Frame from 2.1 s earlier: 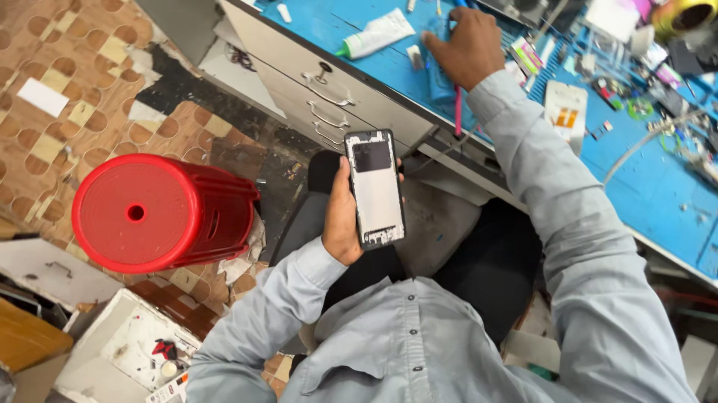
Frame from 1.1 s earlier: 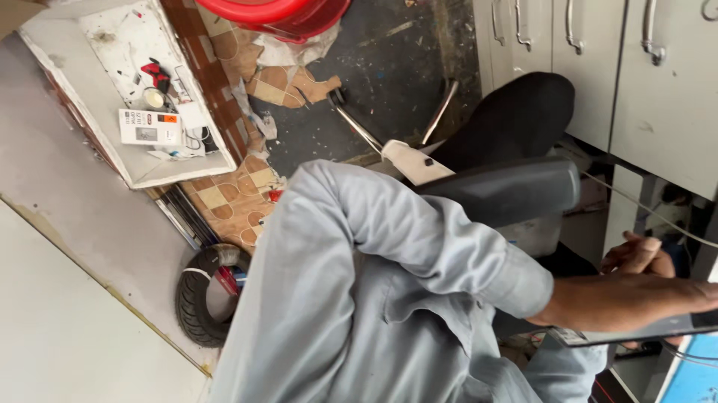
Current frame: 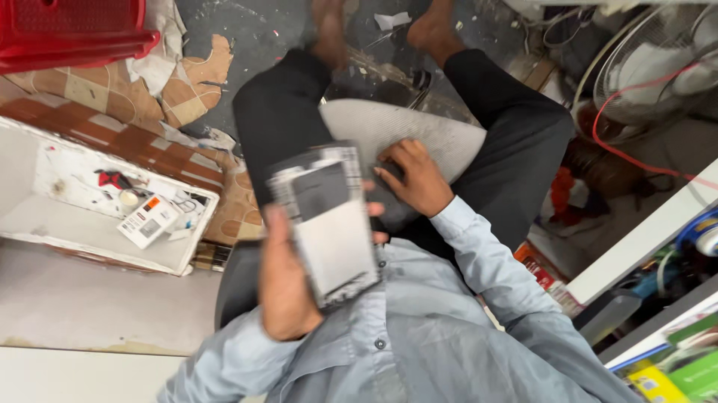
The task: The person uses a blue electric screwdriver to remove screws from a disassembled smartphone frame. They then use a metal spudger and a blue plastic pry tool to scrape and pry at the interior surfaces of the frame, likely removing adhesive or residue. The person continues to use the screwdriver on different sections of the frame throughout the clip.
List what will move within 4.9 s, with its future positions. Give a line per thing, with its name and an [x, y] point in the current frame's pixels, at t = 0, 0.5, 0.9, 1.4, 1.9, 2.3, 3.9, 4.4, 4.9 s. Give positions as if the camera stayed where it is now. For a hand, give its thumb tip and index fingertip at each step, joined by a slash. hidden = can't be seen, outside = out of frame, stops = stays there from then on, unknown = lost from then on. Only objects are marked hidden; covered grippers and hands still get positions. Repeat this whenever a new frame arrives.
disassembled smartphone frame: [328, 226] [200, 261] [177, 232] [190, 131] [210, 191] [191, 195] [300, 83] [266, 8] outside
metal tweezers: hidden hidden hidden hidden [406, 54] [385, 134] [523, 119] [466, 110] outside
left hand: [260, 201]/[349, 175] [150, 304]/[171, 236] [152, 198]/[177, 170] [178, 78]/[200, 71] [136, 192]/[183, 135] [104, 211]/[175, 142] outside unknown
right hand: [380, 173]/[384, 159] [383, 106]/[375, 107] unknown

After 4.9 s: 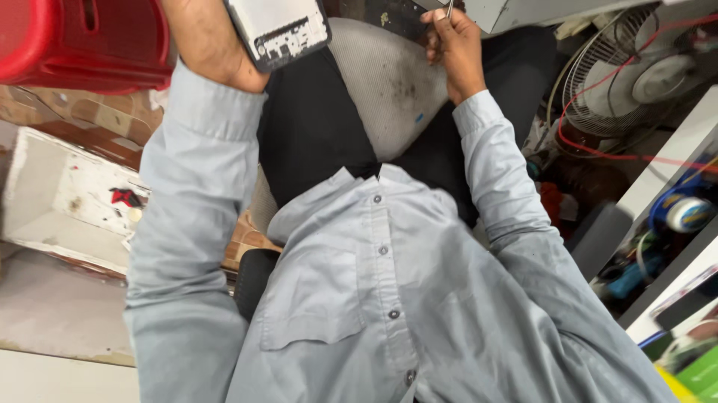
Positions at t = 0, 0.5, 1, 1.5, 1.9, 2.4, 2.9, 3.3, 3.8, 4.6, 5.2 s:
metal tweezers: [449, 9] outside outside outside outside [717, 0] outside outside outside outside [517, 160]
right hand: [434, 1]/[419, 15] outside outside outside outside outside outside outside outside outside [480, 108]/[494, 116]

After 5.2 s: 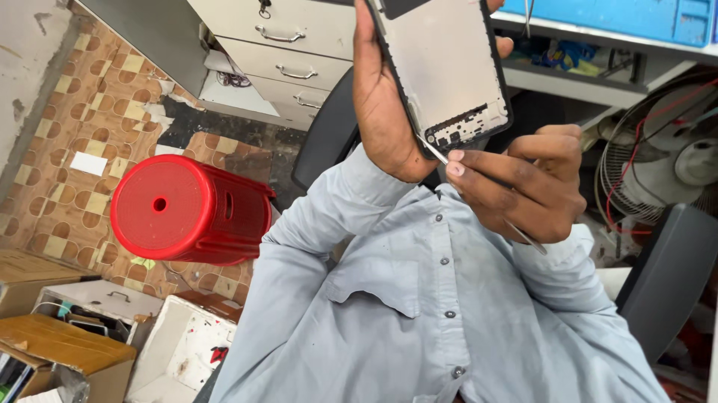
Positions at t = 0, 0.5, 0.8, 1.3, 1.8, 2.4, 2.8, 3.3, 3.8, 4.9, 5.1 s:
disassembled smartphone frame: [440, 56] [374, 136] [350, 179] [403, 120] outside [419, 9] outside [421, 6] [419, 9] [420, 16] [428, 13]
metal tweezers: [482, 193] [412, 253] [376, 282] [438, 215] [492, 24] [449, 35] [459, 50] [473, 77] [471, 103] [453, 91] [455, 88]
left hand: [358, 14]/[460, 1] [296, 92]/[382, 101] [276, 137]/[347, 152] [331, 95]/[412, 88] outside outside outside outside outside outside outside
right hand: [448, 171]/[448, 166] [391, 230]/[380, 231] [364, 255]/[351, 257] [421, 194]/[416, 190] [463, 23]/[468, 3] [433, 39]/[430, 19] [442, 48]/[439, 32] [442, 82]/[446, 60] [437, 100]/[440, 89] [428, 84]/[423, 75] [436, 86]/[428, 73]

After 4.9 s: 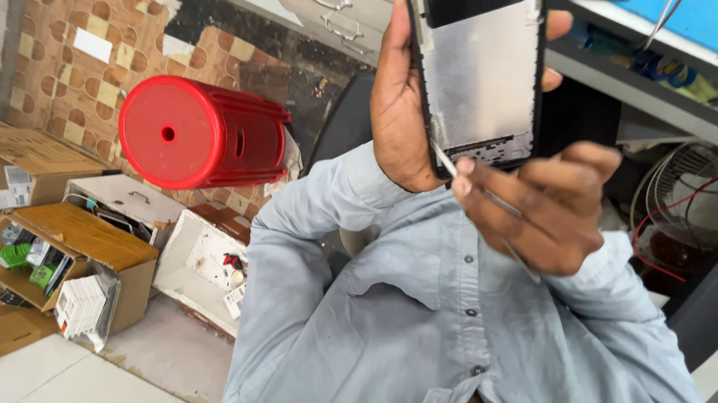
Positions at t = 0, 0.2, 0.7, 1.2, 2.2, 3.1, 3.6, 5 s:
disassembled smartphone frame: [480, 69] [492, 70] [504, 67] [533, 90] [504, 73] [487, 74] [480, 78] [599, 59]
metal tweezers: [485, 213] [490, 201] [502, 190] [555, 169] [500, 199] [494, 203] [498, 231] outside
left hand: [397, 7]/[516, 11] [408, 4]/[528, 8] [438, 24]/[551, 21] [470, 60]/[552, 64] [431, 4]/[547, 4] [405, 9]/[513, 16] [409, 8]/[528, 16] [601, 29]/[605, 8]
right hand: [460, 186]/[456, 180] [470, 182]/[463, 175] [490, 155]/[488, 149] [524, 120]/[530, 117] [479, 181]/[474, 176] [469, 181]/[472, 180] [464, 202]/[463, 198] [705, 18]/outside

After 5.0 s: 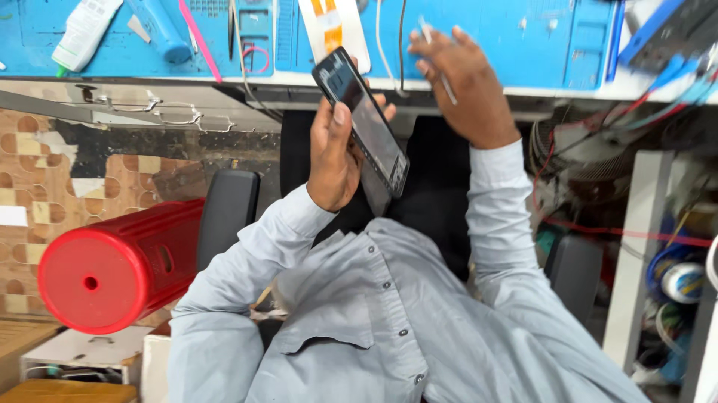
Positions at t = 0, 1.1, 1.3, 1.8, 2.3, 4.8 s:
disassembled smartphone frame: [363, 121] [338, 103] [376, 89] [546, 130] outside [573, 75]
metal tweezers: [438, 62] [399, 167] [459, 127] [666, 204] hidden [631, 141]
pair of white and black cables: [390, 39] [390, 39] [390, 39] [414, 46] [615, 36] [269, 33]
left hand: [338, 110]/[354, 77] [312, 127]/[326, 60] [357, 81]/[361, 35] [438, 77]/[417, 25] [668, 120]/[670, 89] [318, 112]/[318, 88]
right hand: [423, 62]/[416, 47] [377, 139]/[367, 109] [429, 123]/[418, 99] [586, 173]/[592, 144] outside [585, 109]/[600, 87]

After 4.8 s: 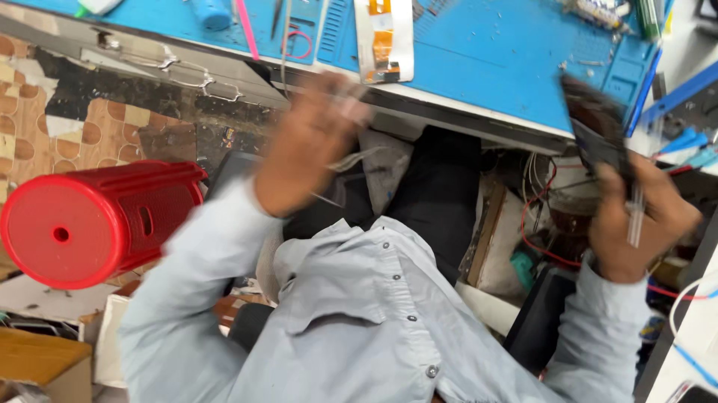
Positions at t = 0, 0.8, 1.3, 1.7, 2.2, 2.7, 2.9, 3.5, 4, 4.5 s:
disassembled smartphone frame: [598, 134] [476, 113] [475, 115] [466, 116] [462, 114] [455, 120] [452, 123] [448, 129] [455, 128] [459, 128]
metal tweezers: [636, 207] [510, 129] [512, 135] [498, 135] [604, 136] [574, 156] [572, 167] [545, 198] [538, 192] [541, 197]
pair of white and black cables: [323, 34] outside stops
left hand: [358, 124]/[363, 101] [420, 188]/[424, 163] [425, 161]/[424, 138] [429, 152]/[448, 134] [455, 136]/[487, 114] [463, 147]/[486, 116] [463, 152]/[488, 122] [469, 155]/[493, 130] [474, 156]/[496, 127] [481, 160]/[499, 127]
right hand: [601, 169]/[619, 152] [481, 139]/[488, 119] [490, 144]/[491, 115] [471, 148]/[478, 126] [584, 125]/[576, 100] [545, 142]/[558, 122] [543, 146]/[553, 134] [523, 173]/[532, 166] [524, 171]/[530, 159] [526, 178]/[533, 166]

